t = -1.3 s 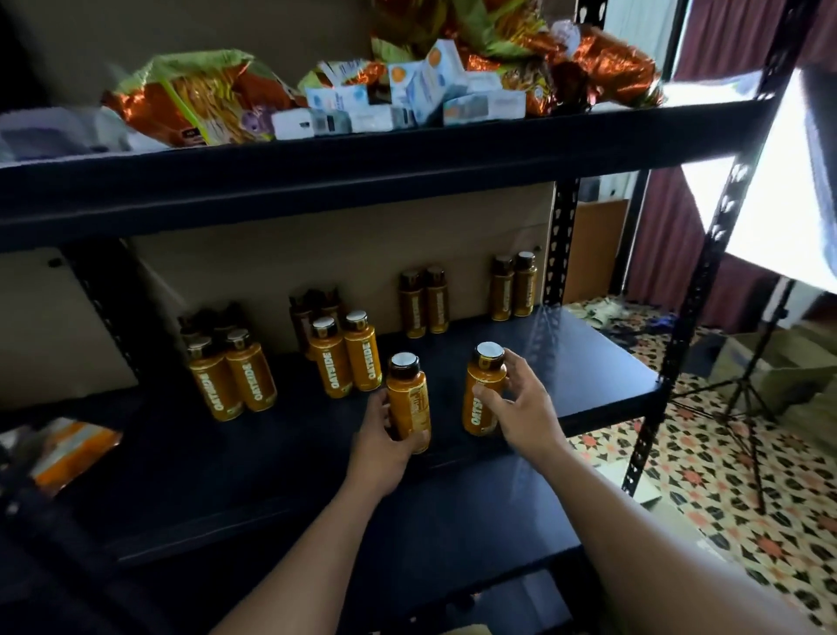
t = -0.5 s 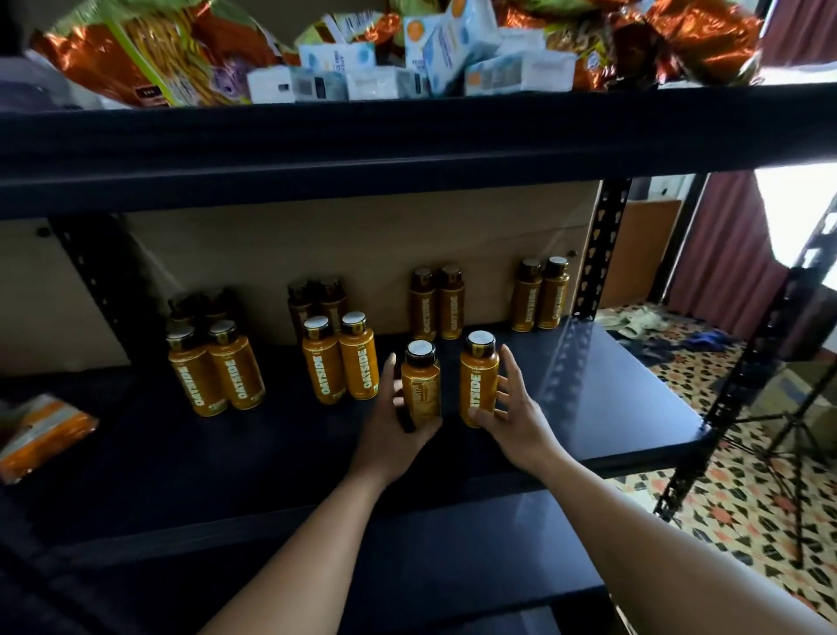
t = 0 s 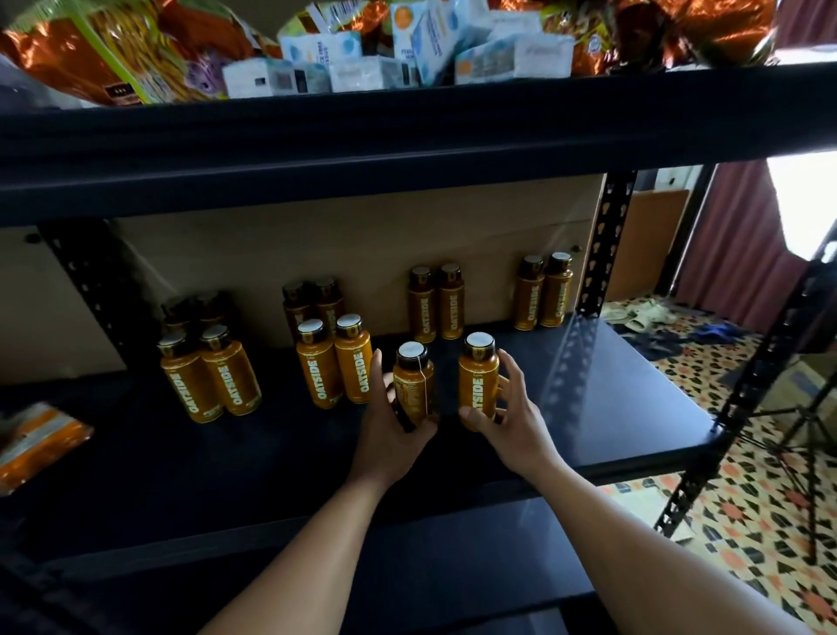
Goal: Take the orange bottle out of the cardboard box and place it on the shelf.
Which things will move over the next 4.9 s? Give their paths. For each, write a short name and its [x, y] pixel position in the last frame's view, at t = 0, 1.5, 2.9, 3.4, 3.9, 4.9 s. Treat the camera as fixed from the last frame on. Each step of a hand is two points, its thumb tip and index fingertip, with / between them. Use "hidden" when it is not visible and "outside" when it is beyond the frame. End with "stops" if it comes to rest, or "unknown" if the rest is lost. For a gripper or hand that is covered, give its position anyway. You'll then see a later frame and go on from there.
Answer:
orange Oatside bottle: [415, 385] [431, 378] [437, 375] [440, 357] [432, 353] [451, 348]
orange Oatside bottle: [479, 380] [478, 376] [474, 373] [474, 355] [467, 350] [484, 346]
left hand: [439, 419]/[378, 348] [453, 411]/[405, 345] [451, 409]/[413, 341] [456, 384]/[421, 320] [448, 375]/[416, 318] [469, 371]/[435, 317]
right hand: [461, 410]/[499, 349] [469, 411]/[497, 348] [465, 407]/[494, 337] [469, 388]/[490, 319] [461, 380]/[484, 313] [477, 375]/[506, 312]

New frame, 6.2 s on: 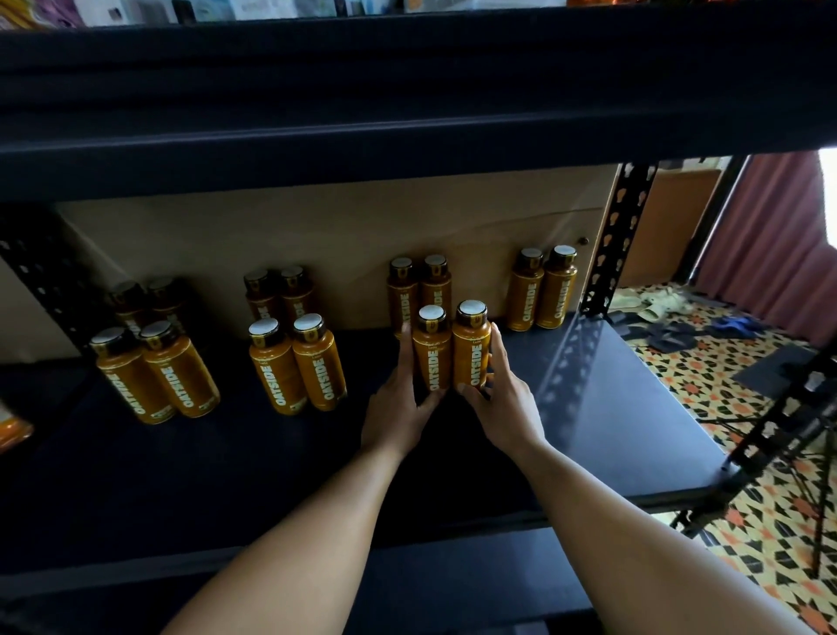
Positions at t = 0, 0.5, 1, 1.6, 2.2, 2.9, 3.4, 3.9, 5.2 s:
orange Oatside bottle: hidden hidden hidden outside outside outside outside outside [429, 467]
orange Oatside bottle: hidden hidden hidden hidden outside outside outside outside [561, 456]
left hand: [452, 383]/[407, 325] [446, 409]/[395, 341] [417, 497]/[405, 463] outside outside outside outside outside [486, 439]/[430, 393]
right hand: [461, 384]/[495, 319] [458, 393]/[506, 318] [490, 458]/[503, 427] outside outside outside outside outside [547, 451]/[592, 389]

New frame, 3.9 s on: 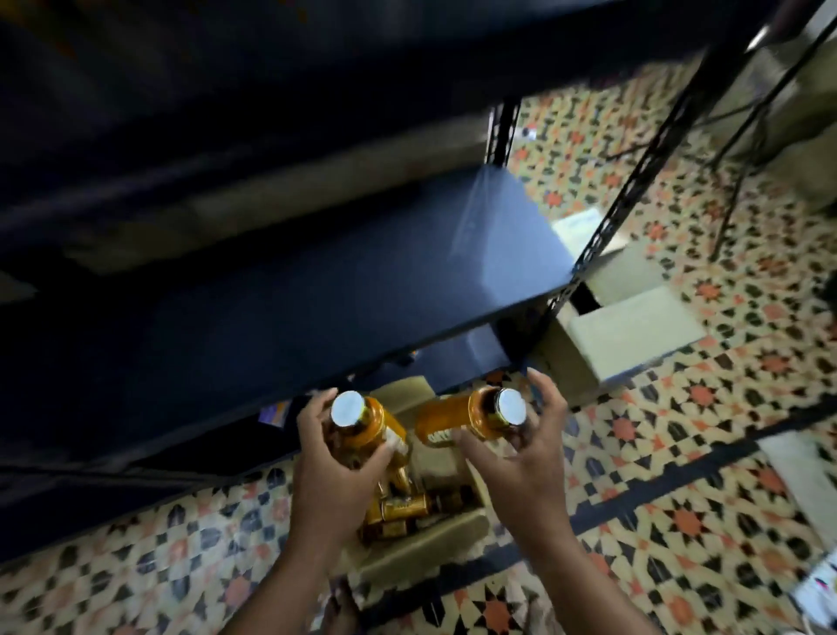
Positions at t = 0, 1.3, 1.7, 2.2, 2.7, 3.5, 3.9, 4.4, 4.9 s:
orange Oatside bottle: [368, 427] hidden hidden hidden outside outside outside outside outside
orange Oatside bottle: [468, 415] outside outside outside outside outside outside outside outside
left hand: [398, 451]/[342, 396] outside outside outside outside outside outside outside outside
right hand: [452, 442]/[518, 376] outside outside outside outside outside outside outside outside

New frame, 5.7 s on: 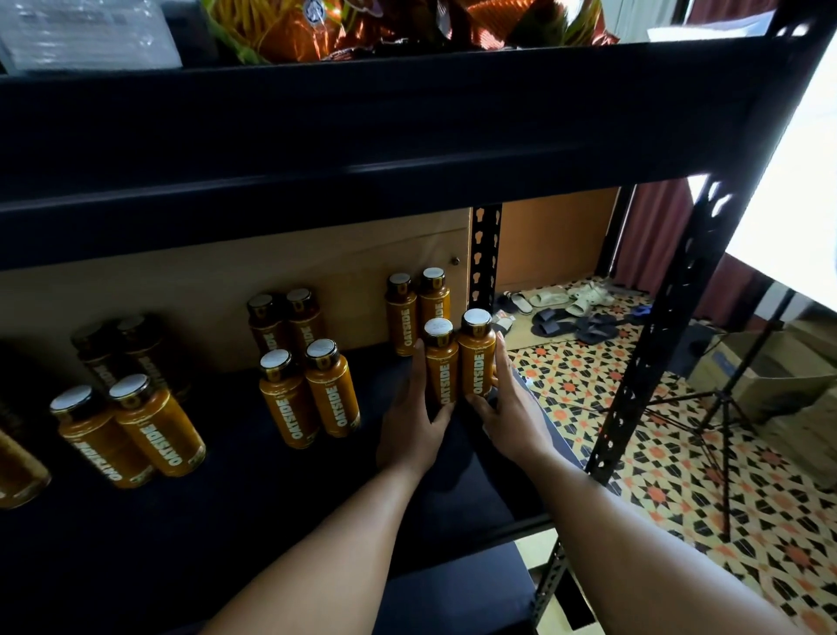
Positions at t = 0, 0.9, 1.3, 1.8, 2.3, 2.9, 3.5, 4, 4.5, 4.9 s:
orange Oatside bottle: hidden hidden hidden outside outside outside outside outside [251, 524] [296, 476]
orange Oatside bottle: hidden hidden outside outside outside outside outside outside [343, 547] [358, 485]
left hand: [455, 399]/[419, 342] [434, 513]/[416, 480] outside outside outside outside outside outside [248, 543]/[199, 466] [310, 494]/[275, 428]
right hand: [467, 394]/[502, 329] [480, 493]/[485, 468] outside outside outside outside outside outside [329, 516]/[349, 451] [346, 490]/[356, 411]

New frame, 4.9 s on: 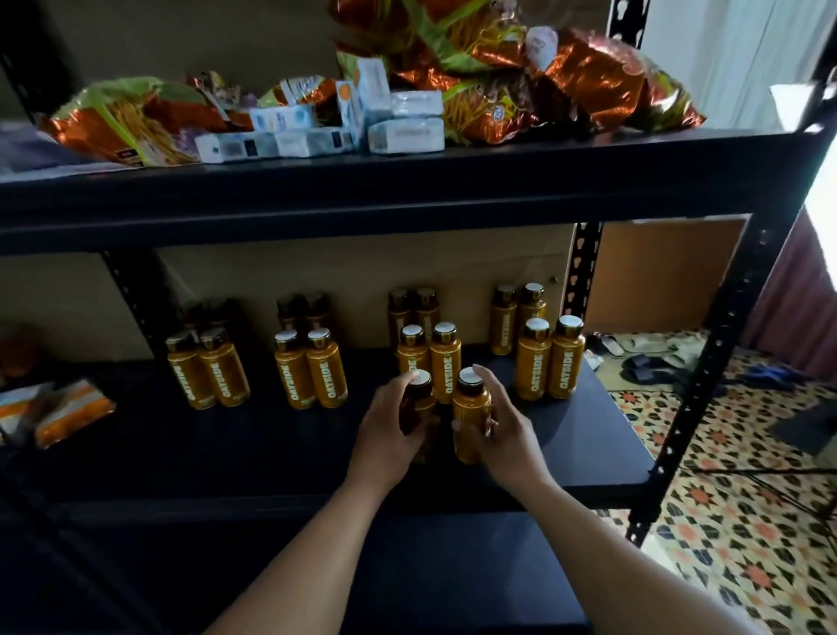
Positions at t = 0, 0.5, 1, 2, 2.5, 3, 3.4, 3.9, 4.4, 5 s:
orange Oatside bottle: [418, 414] [417, 405] [418, 401] [421, 404] [417, 404] [418, 406] [420, 406] [424, 404] [437, 403] [474, 401]
orange Oatside bottle: [471, 415] [462, 407] [467, 405] [468, 405] [468, 405] [464, 405] [462, 406] [462, 406] [472, 406] [509, 400]
left hand: [434, 419]/[417, 369] [431, 423]/[409, 358] [430, 429]/[390, 364] [433, 439]/[390, 368] [432, 440]/[385, 367] [433, 445]/[387, 369] [428, 445]/[389, 369] [433, 441]/[396, 370] [449, 438]/[412, 371] [490, 436]/[453, 374]
right hand: [458, 422]/[475, 364] [447, 418]/[485, 364] [453, 434]/[484, 380] [455, 437]/[489, 384] [454, 437]/[488, 385] [452, 438]/[495, 376] [449, 440]/[494, 377] [451, 442]/[486, 379] [460, 437]/[497, 372] [500, 440]/[531, 370]

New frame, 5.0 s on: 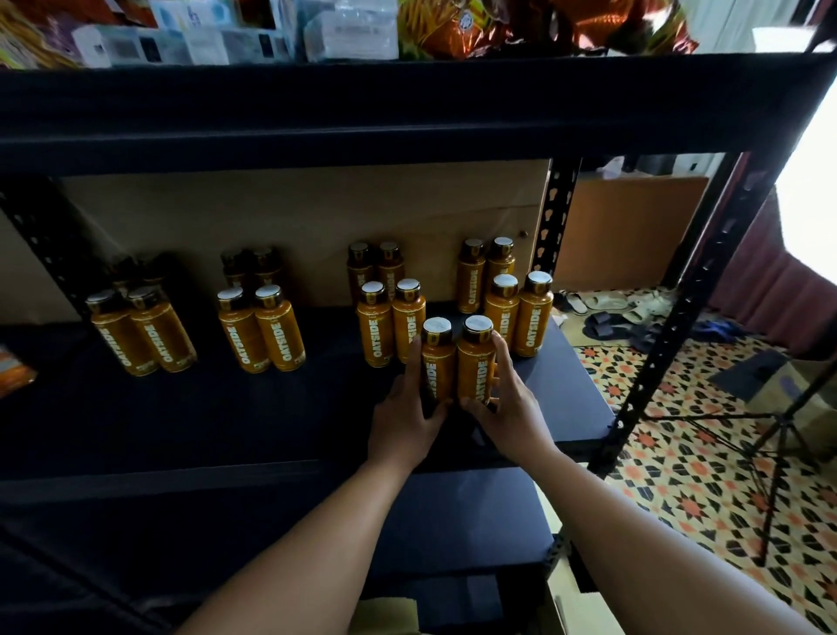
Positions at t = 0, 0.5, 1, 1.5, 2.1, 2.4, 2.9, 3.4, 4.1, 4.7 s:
left hand: [455, 397]/[415, 334] [462, 400]/[421, 339] [464, 397]/[422, 339] [463, 398]/[420, 341] [431, 464]/[404, 410] [376, 588]/[371, 525] outside outside outside outside/[302, 634]
right hand: [465, 401]/[497, 329] [472, 402]/[508, 333] [472, 403]/[510, 335] [472, 400]/[512, 336] [476, 455]/[504, 408] [428, 619]/[444, 569] outside outside outside outside

